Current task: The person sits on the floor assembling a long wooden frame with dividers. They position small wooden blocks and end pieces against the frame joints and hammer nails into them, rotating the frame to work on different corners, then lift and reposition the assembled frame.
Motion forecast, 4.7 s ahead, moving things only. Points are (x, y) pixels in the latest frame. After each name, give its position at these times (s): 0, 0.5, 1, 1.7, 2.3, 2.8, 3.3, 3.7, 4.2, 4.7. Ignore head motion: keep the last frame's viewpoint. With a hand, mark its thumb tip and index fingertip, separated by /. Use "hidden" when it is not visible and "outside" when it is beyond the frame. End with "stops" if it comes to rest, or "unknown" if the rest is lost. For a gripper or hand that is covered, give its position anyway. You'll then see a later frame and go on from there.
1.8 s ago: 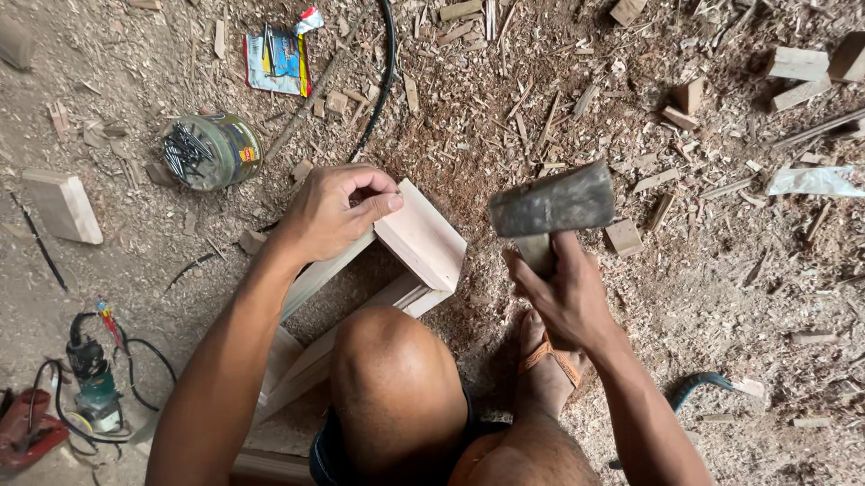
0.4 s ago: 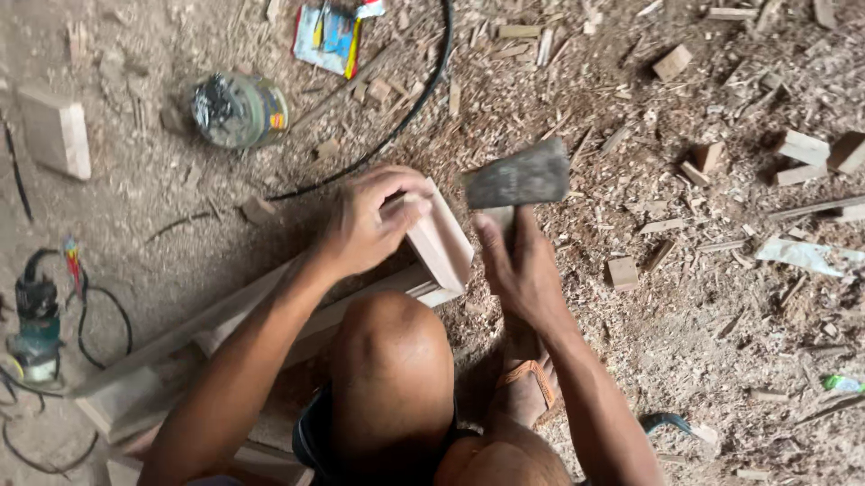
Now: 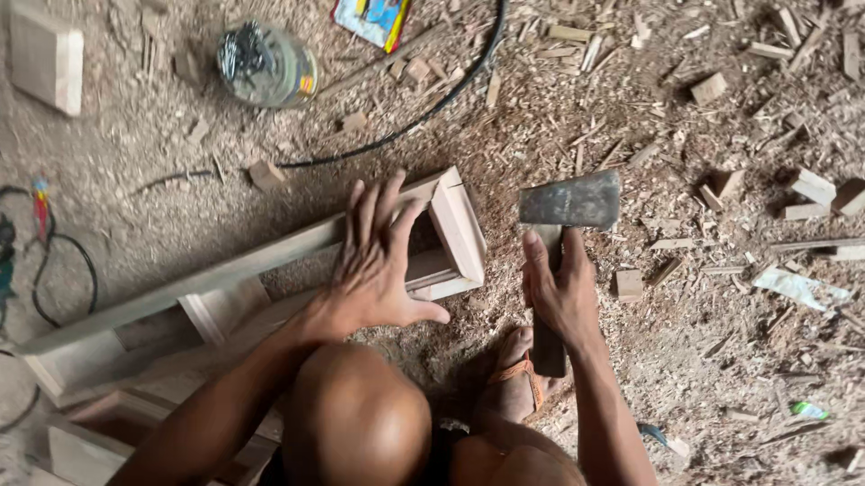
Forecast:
hatchet-style hammer with wooden handle: (551, 240) (495, 267) (483, 270) (494, 266) (477, 300) (482, 283) (487, 279) (491, 264) (564, 242) (521, 202)
long wooden frame with dividers: (250, 297) (231, 310) (226, 307) (231, 310) (220, 314) (219, 315) (223, 312) (225, 310) (229, 314) (236, 321)
left hand: (440, 315)/(409, 194) (430, 291)/(425, 233) (447, 297)/(437, 220) (448, 281)/(426, 229) (446, 280)/(390, 193) (439, 282)/(395, 202) (432, 284)/(406, 201) (435, 283)/(408, 199) (424, 286)/(395, 188) (418, 284)/(398, 191)
right hand: (531, 238)/(538, 247) (511, 273)/(506, 238) (505, 282)/(491, 241) (510, 278)/(497, 245) (479, 286)/(463, 257) (489, 267)/(485, 244) (493, 274)/(481, 247) (498, 264)/(483, 222) (547, 247)/(543, 256) (509, 220)/(510, 216)

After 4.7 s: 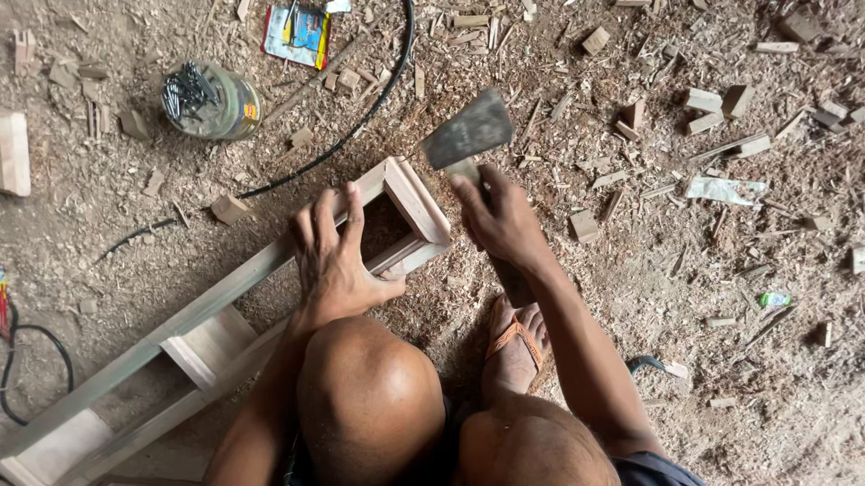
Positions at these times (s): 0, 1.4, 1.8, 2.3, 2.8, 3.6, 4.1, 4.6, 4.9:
hatchet-style hammer with wooden handle: (468, 169) (451, 173) (437, 175) (505, 268) (498, 192) (436, 194) (442, 181) (466, 239) (478, 249)
long wooden frame with dividers: (223, 337) (229, 338) (219, 341) (198, 345) (192, 344) (192, 345) (191, 352) stops
left hand: (395, 272)/(354, 182) (387, 279)/(346, 186) (386, 280)/(347, 186) (402, 286)/(350, 186) (395, 280)/(339, 196) stops
right hand: (460, 185)/(463, 187) (441, 180)/(433, 195) (426, 187)/(437, 197) (486, 288)/(500, 289) (505, 218)/(497, 233) (447, 214)/(452, 227) (451, 203)/(450, 216) (476, 271)/(473, 270) (484, 274)/(480, 269)

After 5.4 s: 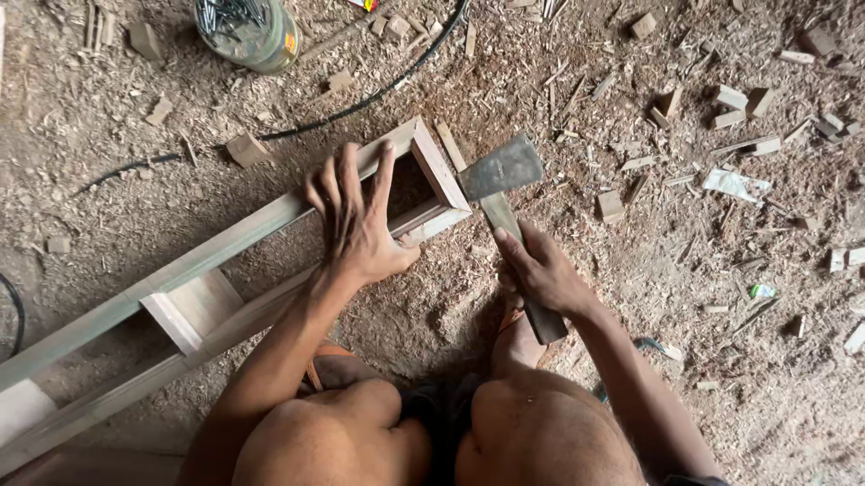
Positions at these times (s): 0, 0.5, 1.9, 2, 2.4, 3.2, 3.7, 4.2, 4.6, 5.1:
hatchet-style hammer with wooden handle: (499, 209) (529, 264) stops
long wooden frame with dividers: (211, 300) (212, 306) (266, 340) (261, 321) (239, 246) (260, 235) stops
small steel nail: hidden hidden hidden hidden hidden hidden hidden hidden (206, 52) (285, 78)
left hand: (412, 249)/(383, 145) (252, 265)/(224, 218) (247, 312)/(227, 322) (246, 310)/(210, 312) (317, 271)/(271, 263) (519, 310)/(496, 297) (228, 60)/(229, 46) (207, 59)/(203, 75) (210, 62)/(207, 71) (292, 87)/(289, 64)
right hand: (504, 237)/(498, 250) (514, 292)/(522, 300) (517, 290)/(527, 302) (520, 290)/(525, 297) stops

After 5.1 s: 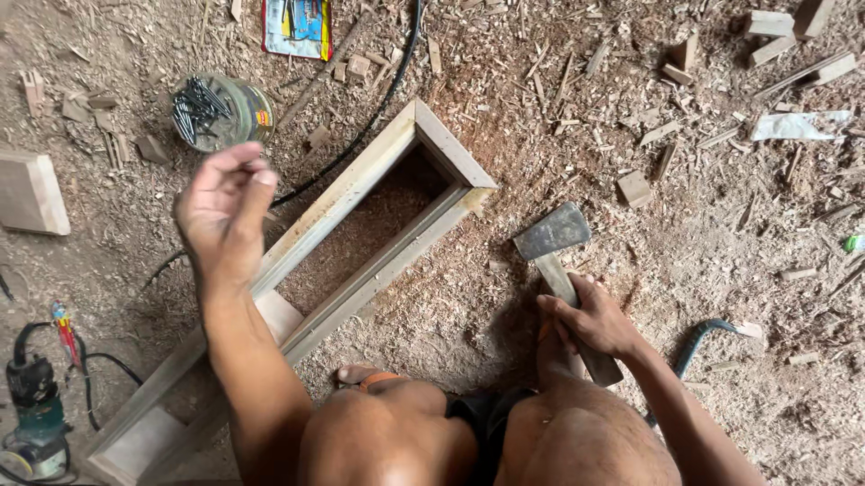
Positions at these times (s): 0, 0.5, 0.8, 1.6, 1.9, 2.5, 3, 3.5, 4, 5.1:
long wooden frame with dividers: (286, 304) (299, 295) (342, 246) (291, 319) stops
small steel nail: (257, 167) (481, 169) (460, 170) (416, 171) (432, 175) (467, 186) (491, 188) (472, 183) (475, 181) (453, 174)
left hand: (265, 174)/(257, 152) (481, 169)/(473, 163) (481, 150)/(479, 148) (409, 170)/(412, 158) (435, 184)/(434, 175) (465, 182)/(462, 174) (487, 180)/(488, 178) (467, 178)/(462, 176) (468, 171)/(466, 167) (447, 164)/(450, 156)
right hand: (543, 300)/(553, 305) (544, 299)/(544, 295) (539, 302)/(538, 299) (531, 292)/(531, 285) (537, 295)/(538, 287) (539, 292)/(546, 299) (538, 293)/(546, 299) (538, 292)/(546, 299) (538, 295)/(548, 301) (532, 292)/(540, 290)

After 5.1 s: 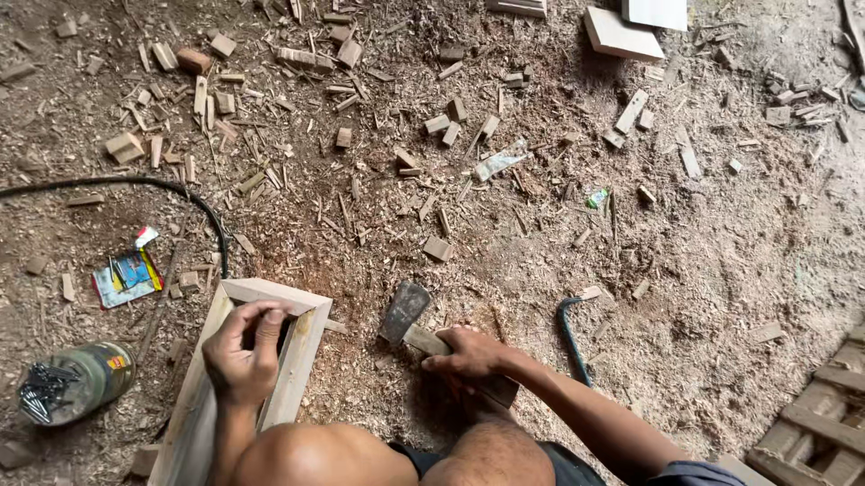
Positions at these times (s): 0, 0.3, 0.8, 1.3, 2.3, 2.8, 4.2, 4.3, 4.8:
hatchet-style hammer with wooden handle: (422, 336) (420, 338) (426, 337) (425, 338) (394, 261) (379, 244) (423, 285) (416, 287) (401, 270)
long wooden frame with dividers: (236, 405) (236, 405) outside (152, 475) (200, 425) (185, 436) outside outside outside
small steel nail: (288, 315) (294, 309) (315, 304) (318, 290) (325, 302) (322, 298) hidden hidden hidden
left hand: (277, 310)/(279, 303) (279, 307)/(277, 299) (313, 315)/(305, 309) (315, 291)/(314, 284) (318, 306)/(311, 306) (316, 303)/(314, 308) (346, 348)/(252, 276) (348, 349)/(249, 279) (331, 322)/(281, 279)
right hand: (428, 366)/(440, 360) (424, 367)/(437, 360) (433, 363)/(447, 357) (429, 361)/(444, 362) (392, 293)/(406, 279) (385, 279)/(393, 268) (420, 320)/(430, 309) (412, 321)/(426, 311) (401, 304)/(415, 292)

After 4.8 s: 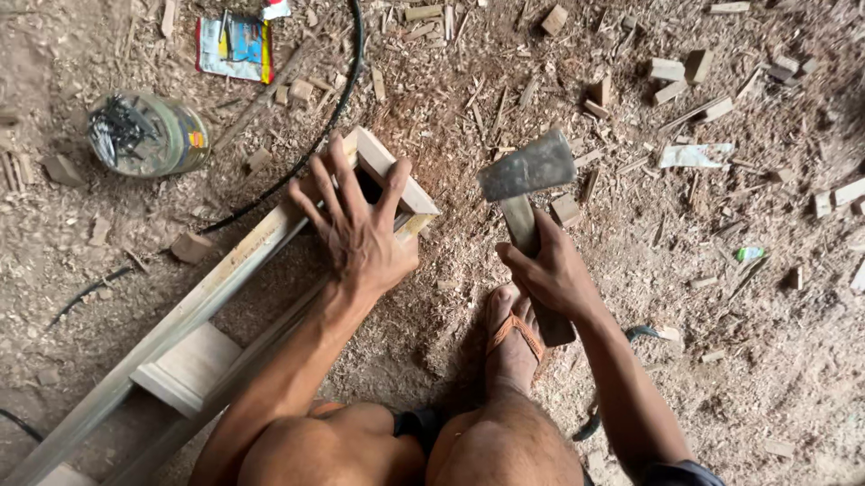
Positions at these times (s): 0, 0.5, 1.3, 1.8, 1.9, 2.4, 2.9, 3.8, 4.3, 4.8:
hatchet-style hammer with wooden handle: (520, 212) (559, 158) (513, 185) (491, 199) (457, 227) (488, 208) (474, 225) (484, 313) (511, 310) (514, 314)
long wooden frame with dividers: (210, 346) (221, 338) (214, 348) (217, 345) (217, 346) (200, 352) (188, 362) (220, 345) (179, 337) (184, 338)
left hand: (422, 222)/(408, 154) (410, 232)/(401, 169) (407, 235)/(397, 177) (402, 229)/(391, 178) (402, 229)/(392, 178) (407, 241)/(399, 185) (416, 233)/(400, 182) (400, 225)/(389, 183) (346, 306)/(258, 232) (356, 302)/(292, 235)
right hand: (502, 246)/(519, 241) (533, 201)/(546, 193) (500, 220)/(508, 210) (482, 251)/(490, 244) (479, 260)/(485, 250) (485, 256)/(498, 245) (481, 273)/(490, 260) (485, 352)/(488, 305) (494, 343)/(508, 309) (500, 346)/(524, 333)

